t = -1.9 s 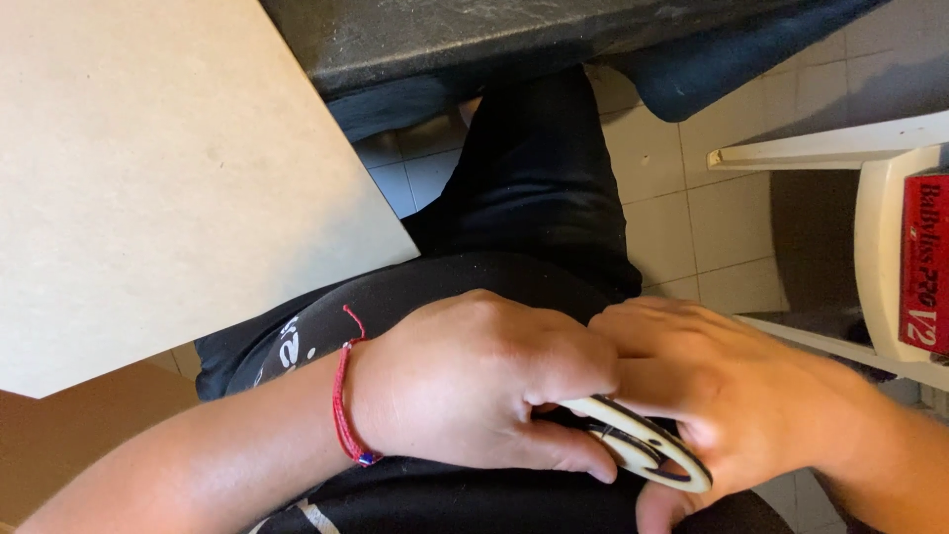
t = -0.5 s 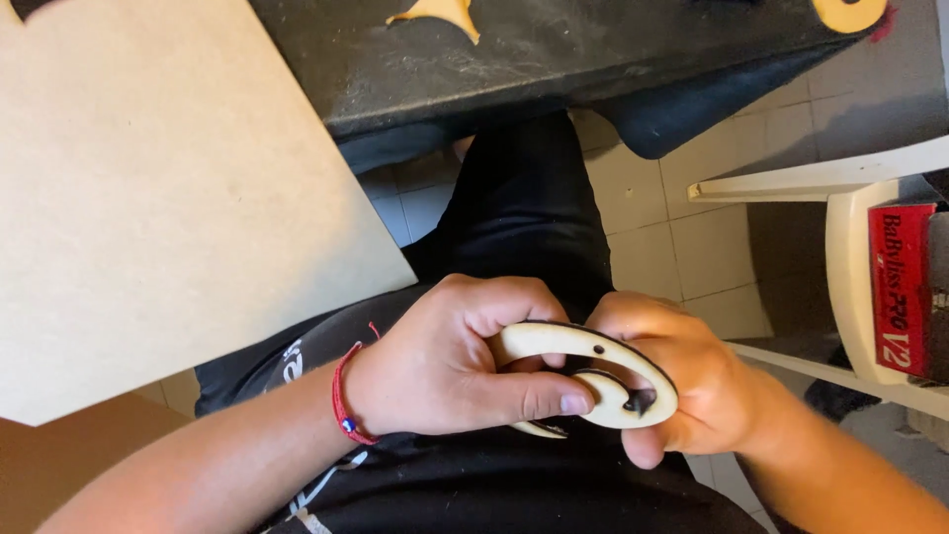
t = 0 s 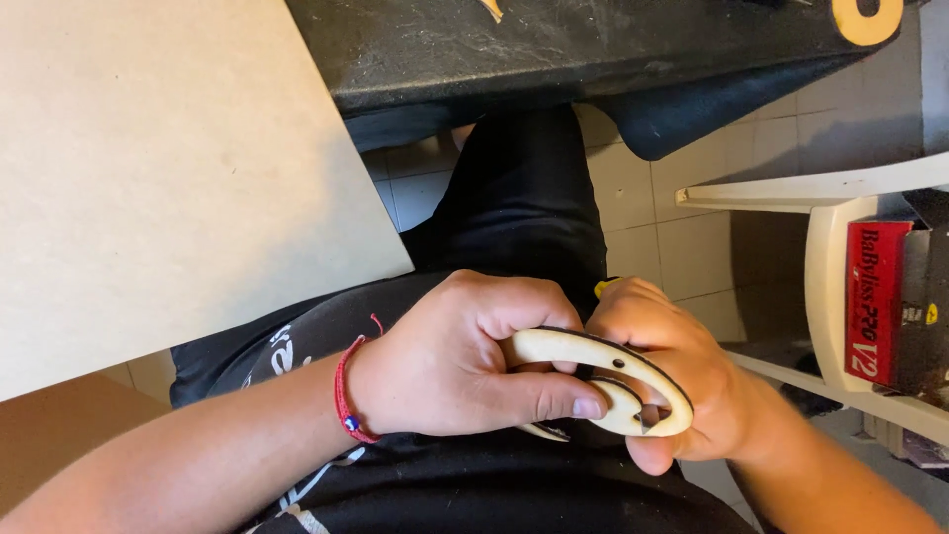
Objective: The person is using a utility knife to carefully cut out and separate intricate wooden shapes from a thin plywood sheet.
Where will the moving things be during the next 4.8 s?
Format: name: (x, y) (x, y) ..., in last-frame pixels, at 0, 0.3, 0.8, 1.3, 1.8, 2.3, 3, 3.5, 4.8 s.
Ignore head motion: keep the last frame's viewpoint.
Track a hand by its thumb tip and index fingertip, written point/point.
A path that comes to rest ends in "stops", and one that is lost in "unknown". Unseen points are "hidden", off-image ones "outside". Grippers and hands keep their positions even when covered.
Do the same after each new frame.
wooden spiral C-shaped cutout: (605, 381) (606, 386) (598, 379) (587, 316) (618, 354) (662, 235) (594, 284) (609, 321) (602, 310)
yellow utility knife: (627, 349) (619, 333) (677, 358) (714, 403) (711, 303) (725, 335) (669, 350) (625, 362) (628, 368)
left hand: (596, 410)/(574, 369) (594, 417)/(572, 374) (588, 412)/(560, 369) (589, 301)/(568, 304) (606, 311)/(583, 356) (576, 388)/(572, 269) (568, 365)/(567, 362) (569, 400)/(569, 393) (580, 387)/(570, 388)
right hand: (655, 464)/(616, 391) (660, 478)/(596, 369) (678, 447)/(627, 338) (660, 403)/(634, 362) (638, 354)/(694, 254) (670, 311)/(670, 335) (648, 364)/(624, 353) (634, 489)/(588, 364) (616, 456)/(626, 363)

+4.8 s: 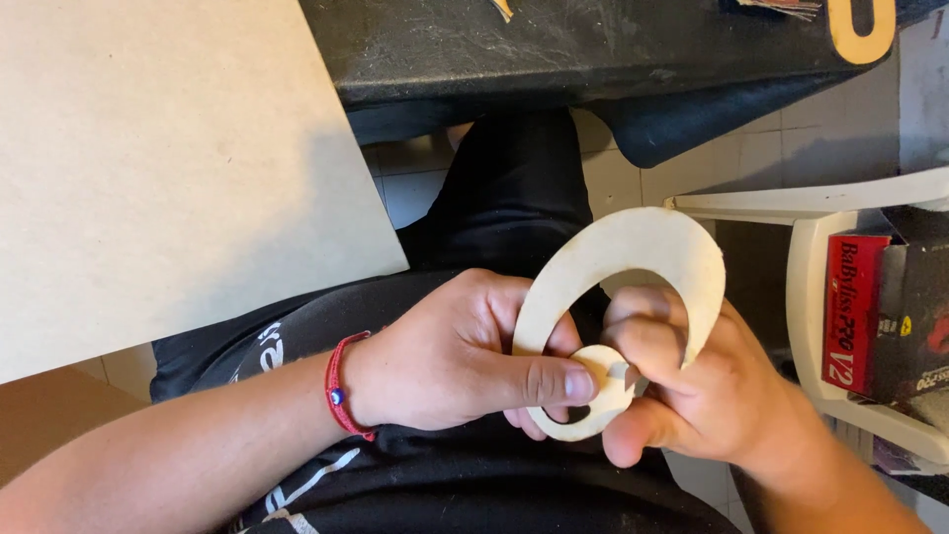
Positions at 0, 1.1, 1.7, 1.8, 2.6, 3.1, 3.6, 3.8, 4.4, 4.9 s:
wooden spiral C-shaped cutout: (611, 311) (607, 305) (604, 294) (599, 288) (613, 319) (602, 318) (604, 331) (609, 336) (610, 333) (608, 321)
yellow utility knife: (635, 371) (630, 357) (640, 361) (640, 355) (631, 373) (627, 383) (624, 385) (618, 385) (633, 376) (629, 377)
left hand: (587, 389)/(576, 390) (586, 383)/(570, 385) (579, 372)/(578, 372) (572, 365)/(576, 365) (584, 402)/(583, 399) (579, 390)/(571, 391) (578, 401)/(566, 398) (580, 411)/(569, 396) (592, 413)/(577, 411) (584, 403)/(575, 394)
right hand: (624, 459)/(630, 366) (607, 462)/(604, 324) (623, 442)/(602, 326) (639, 410)/(598, 323) (607, 352)/(595, 337) (599, 465)/(606, 363) (591, 476)/(613, 374) (581, 468)/(595, 349) (581, 460)/(594, 339) (596, 450)/(609, 369)

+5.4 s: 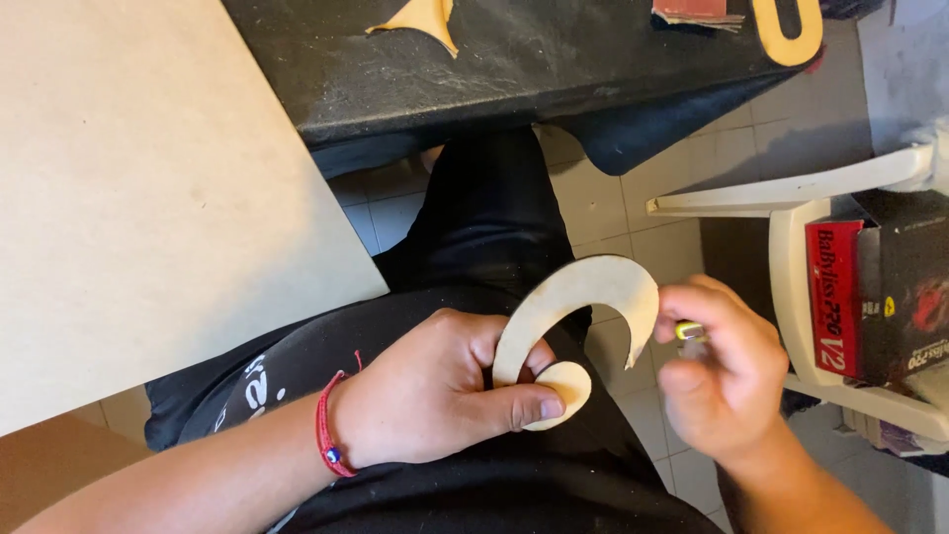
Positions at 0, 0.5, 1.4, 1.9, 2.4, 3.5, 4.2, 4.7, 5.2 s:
wooden spiral C-shaped cutout: (574, 331) (575, 331) (623, 345) (597, 366) hidden (736, 205) (600, 255) (605, 310) (705, 370)
yellow utility knife: (690, 334) (654, 377) (664, 369) (651, 407) (825, 303) (720, 294) (572, 343) (744, 356) (900, 367)
left hand: (562, 408)/(553, 402) (566, 371)/(503, 375) (527, 376)/(535, 336) (478, 336)/(525, 335) (584, 421)/(600, 378) (574, 251)/(601, 202) (498, 270)/(525, 240) (619, 238)/(621, 252) (747, 317)/(739, 338)
right hand: (659, 363)/(654, 306) (596, 381)/(604, 367) (637, 363)/(636, 346) (591, 374)/(611, 377) (904, 275)/(862, 345) (740, 261)/(716, 269) (584, 322)/(581, 309) (799, 339)/(764, 324) (834, 372)/(811, 353)

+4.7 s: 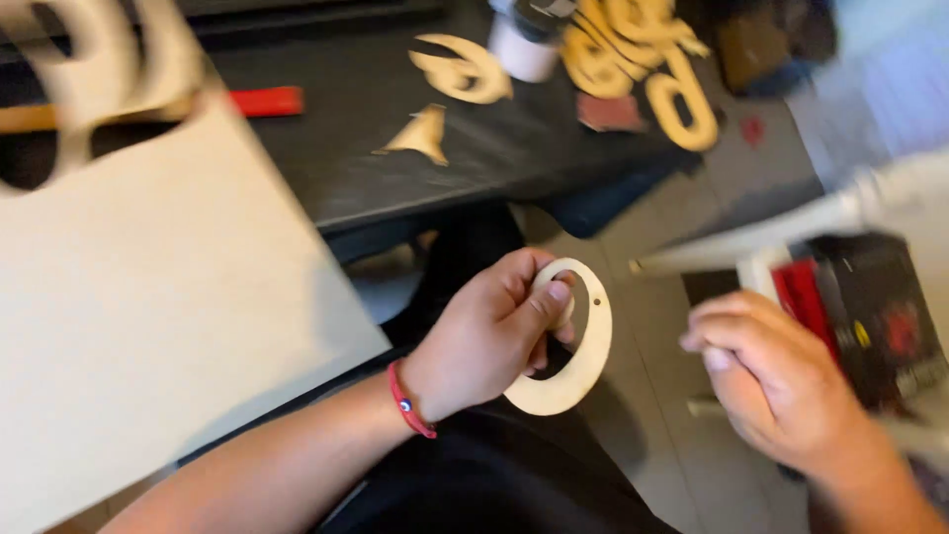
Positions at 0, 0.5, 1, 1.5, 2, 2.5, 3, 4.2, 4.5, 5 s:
wooden spiral C-shaped cutout: (564, 341) (657, 388) (650, 409) (653, 416) (651, 435) (655, 446) (680, 359) (653, 350) (651, 346) (648, 368)
yellow utility knife: (675, 367) (801, 368) (799, 368) (754, 393) hidden hidden hidden (710, 346) (705, 351) (707, 354)
left hand: (565, 286)/(570, 297) (682, 342)/(680, 359) (688, 365)/(674, 383) (696, 410)/(695, 390) (689, 443)/(655, 424) (697, 452)/(645, 425) (662, 369)/(633, 373) (643, 344)/(608, 363) (650, 348)/(617, 369) (653, 342)/(615, 363)
right hand: (712, 350)/(690, 343) (754, 377)/(737, 366) (746, 385)/(735, 380) (744, 395)/(742, 389) (765, 373)/(756, 375) (730, 382)/(720, 385) (766, 401)/(740, 357) (732, 363)/(699, 330) (715, 370)/(692, 336) (725, 383)/(696, 339)

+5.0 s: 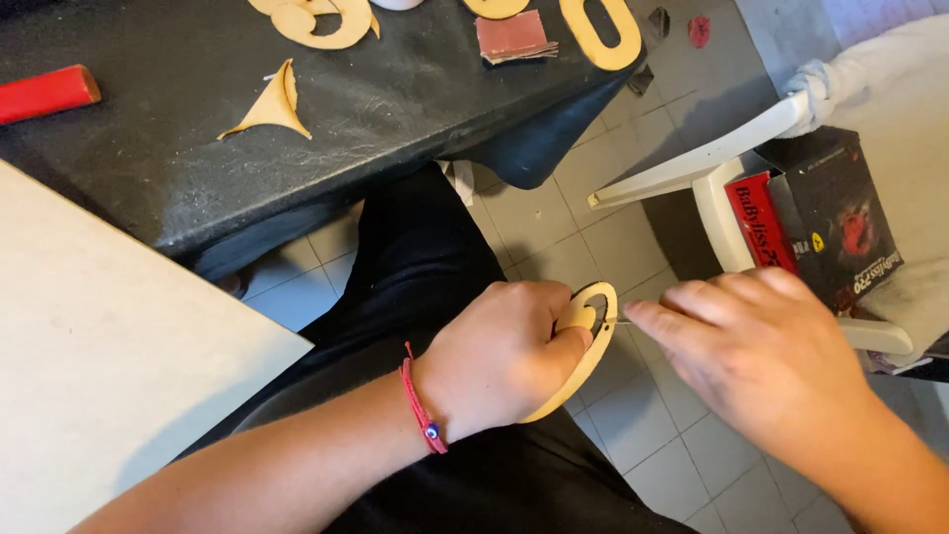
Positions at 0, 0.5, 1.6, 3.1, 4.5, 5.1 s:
wooden spiral C-shaped cutout: (581, 352) (575, 370) (573, 355) (586, 308) (584, 287) (538, 235)
yellow utility knife: (649, 316) (711, 296) hidden (625, 330) (595, 341) (588, 376)
left hand: (583, 322)/(547, 350) (580, 342)/(552, 364) (580, 327)/(544, 354) (577, 315)/(551, 331) (448, 288)/(529, 388) (425, 321)/(428, 354)
right hand: (671, 344)/(637, 302) (651, 313)/(626, 292) (706, 295)/(673, 262) (638, 342)/(623, 323) (600, 314)/(588, 311) (575, 345)/(538, 304)

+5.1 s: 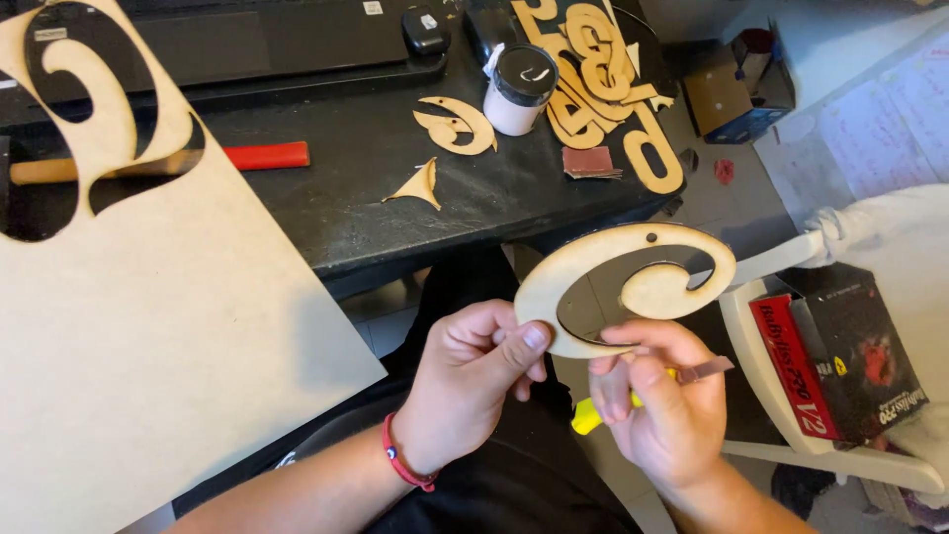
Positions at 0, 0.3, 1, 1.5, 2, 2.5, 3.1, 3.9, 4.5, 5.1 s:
wooden spiral C-shaped cutout: (623, 286) (629, 290) (607, 274) (548, 313) (519, 287) (549, 301) (553, 304) stops
yellow utility knife: (649, 392) (652, 384) (646, 370) (615, 379) hidden hidden (614, 327) (614, 326) (604, 326) (597, 321)
left hand: (540, 332)/(533, 359) (544, 339)/(538, 357) (536, 326)/(539, 388) (543, 374)/(552, 385) (534, 330)/(534, 383) (557, 348)/(552, 389) (563, 352)/(542, 401) (565, 351)/(549, 395) (569, 354)/(554, 395) (571, 356)/(564, 397)
right hand: (642, 366)/(613, 338) (621, 359)/(617, 337) (625, 340)/(636, 336) (614, 323)/(595, 300) (613, 343)/(591, 345) (586, 414)/(593, 328) (595, 419)/(603, 333) (588, 414)/(607, 335) (596, 416)/(597, 337) (601, 410)/(596, 334)

